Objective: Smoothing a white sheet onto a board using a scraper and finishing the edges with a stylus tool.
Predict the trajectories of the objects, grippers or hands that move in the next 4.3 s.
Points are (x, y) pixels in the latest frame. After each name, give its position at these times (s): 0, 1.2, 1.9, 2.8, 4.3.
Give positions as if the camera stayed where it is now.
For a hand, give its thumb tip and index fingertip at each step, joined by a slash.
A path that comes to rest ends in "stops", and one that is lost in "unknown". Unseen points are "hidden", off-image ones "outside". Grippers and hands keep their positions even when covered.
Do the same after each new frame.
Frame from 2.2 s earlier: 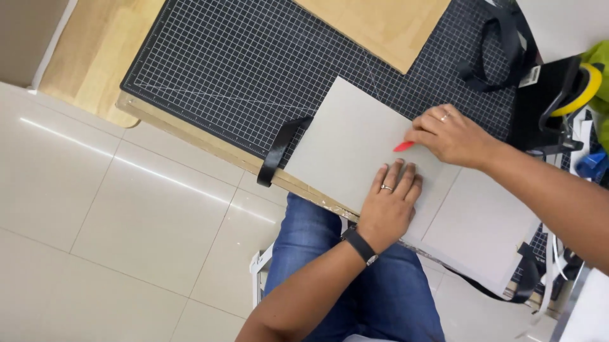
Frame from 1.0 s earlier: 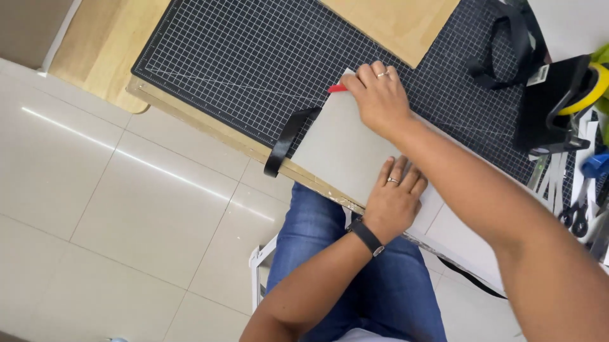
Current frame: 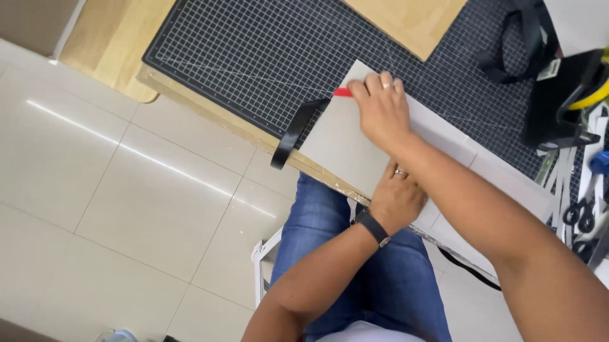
red plastic scraper: (348, 92) (345, 103) (359, 98) (353, 104) (322, 128)
right hand: (359, 97)/(354, 90) (353, 95)/(348, 95) (367, 105)/(360, 94) (363, 116)/(351, 82) (336, 138)/(318, 109)

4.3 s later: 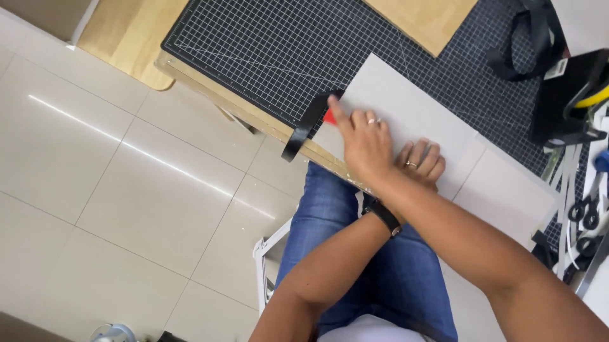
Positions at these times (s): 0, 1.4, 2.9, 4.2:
red plastic scraper: (334, 118) (367, 174) hidden (345, 145)
left hand: (434, 188)/(440, 159) (361, 93)/(358, 110) (369, 81)/(360, 87) (367, 83)/(354, 93)
right hand: (347, 129)/(331, 98) (385, 163)/(367, 167) (345, 127)/(331, 117) (369, 140)/(343, 139)

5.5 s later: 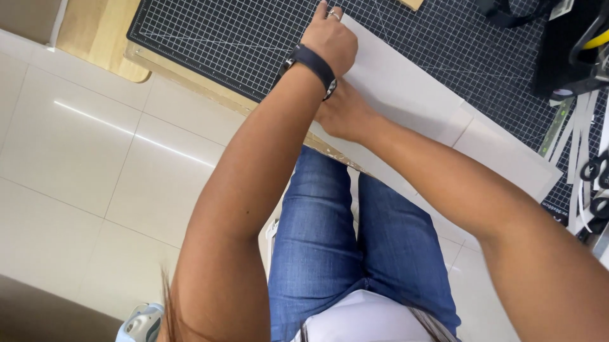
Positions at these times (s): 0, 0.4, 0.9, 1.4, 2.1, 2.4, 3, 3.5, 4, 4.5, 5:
red plastic scraper: hidden (394, 188) (416, 97) (410, 60) (389, 144) (454, 118) (434, 136) (414, 140) (433, 148) (413, 136) (429, 59)
white folding board with black ribbons: (424, 127) (427, 133) (437, 105) (430, 109) (430, 109) (433, 117) (437, 139) (436, 135) (460, 137) (445, 124) (437, 123)
left hand: (345, 43)/(334, 56) (349, 62)/(348, 62) (396, 100)/(398, 64) (355, 131)/(366, 106) (344, 100)/(347, 88) (364, 43)/outside (332, 126)/(296, 82) (302, 148)/(296, 151) (336, 150)/(325, 162) (342, 146)/(341, 134) (378, 127)/(382, 104)
right hand: (312, 101)/(310, 106) (411, 177)/(394, 183) (422, 108)/(419, 93) (416, 71)/(413, 52) (400, 148)/(385, 141) (453, 117)/(463, 104) (431, 135)/(445, 127) (412, 138)/(427, 134) (430, 156)/(436, 145) (410, 143)/(413, 129) (432, 65)/(433, 57)

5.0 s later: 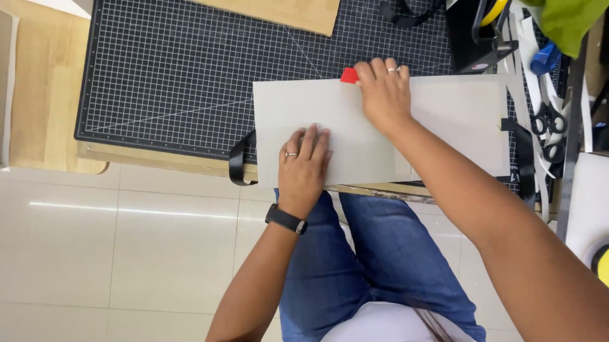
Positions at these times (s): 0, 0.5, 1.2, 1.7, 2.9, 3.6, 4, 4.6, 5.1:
red plastic scraper: (356, 76) (369, 177) (379, 154) (371, 158) (376, 99) (372, 99) (380, 147) (393, 153) (375, 85)
left hand: (330, 152)/(326, 131) (331, 153)/(327, 132) (281, 174)/(270, 175) (308, 172)/(303, 172) (352, 157)/(349, 132) (352, 157)/(350, 133) (352, 157)/(351, 133) (350, 140)/(351, 115) (348, 135)/(346, 110)
right hand: (361, 80)/(359, 73) (373, 178)/(374, 175) (373, 151)/(385, 159) (367, 155)/(379, 156) (380, 104)/(380, 93) (373, 106)/(376, 95) (381, 153)/(383, 144) (394, 160)/(392, 144) (383, 87)/(380, 82)

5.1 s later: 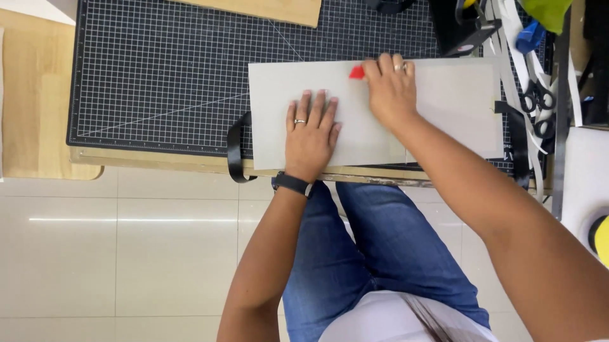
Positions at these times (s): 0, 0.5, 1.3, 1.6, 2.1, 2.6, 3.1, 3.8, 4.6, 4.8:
red plastic scraper: (364, 73) (368, 127) (366, 94) (368, 88) (358, 80) (361, 98) (370, 111) (366, 137) (364, 108) (364, 87)
right hand: (371, 74)/(368, 69) (371, 131)/(371, 123) (361, 90)/(373, 92) (363, 85)/(375, 89) (353, 77)/(366, 79) (356, 96)/(369, 100) (365, 109)/(380, 114) (360, 135)/(375, 142) (360, 107)/(371, 115) (358, 90)/(372, 95)

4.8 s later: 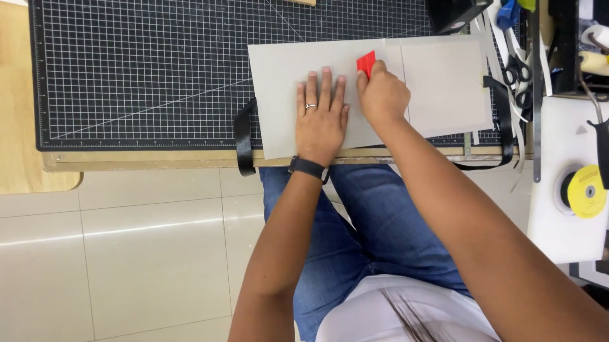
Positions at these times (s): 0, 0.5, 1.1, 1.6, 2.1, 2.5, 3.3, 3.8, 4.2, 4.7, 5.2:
red plastic scraper: (366, 70) (364, 44) (372, 130) (375, 127) (372, 122) (372, 122) (362, 36) (369, 97) (369, 100) (376, 109) (360, 118)
white folding board with black ribbons: (372, 92) (372, 92) (372, 92) (377, 93) (378, 90) (376, 90) (380, 92) (381, 94) (386, 96) stops
left hand: (348, 107)/(342, 78) (347, 103)/(342, 76) (347, 116)/(345, 99) (303, 158)/(270, 143) (293, 136)/(252, 133) (339, 131)/(321, 127) (338, 133)/(334, 135) (344, 128)/(322, 121) (354, 129)/(341, 120) (337, 136)/(325, 138) (339, 111)/(335, 91)
right hand: (362, 73)/(374, 77) (361, 47)/(373, 52) (368, 129)/(382, 134) (371, 125)/(381, 131) (369, 121)/(378, 127) (368, 120)/(378, 126) (360, 37)/(368, 45) (364, 100)/(376, 105) (368, 103)/(375, 110) (372, 108)/(387, 104) (358, 126)/(364, 115)

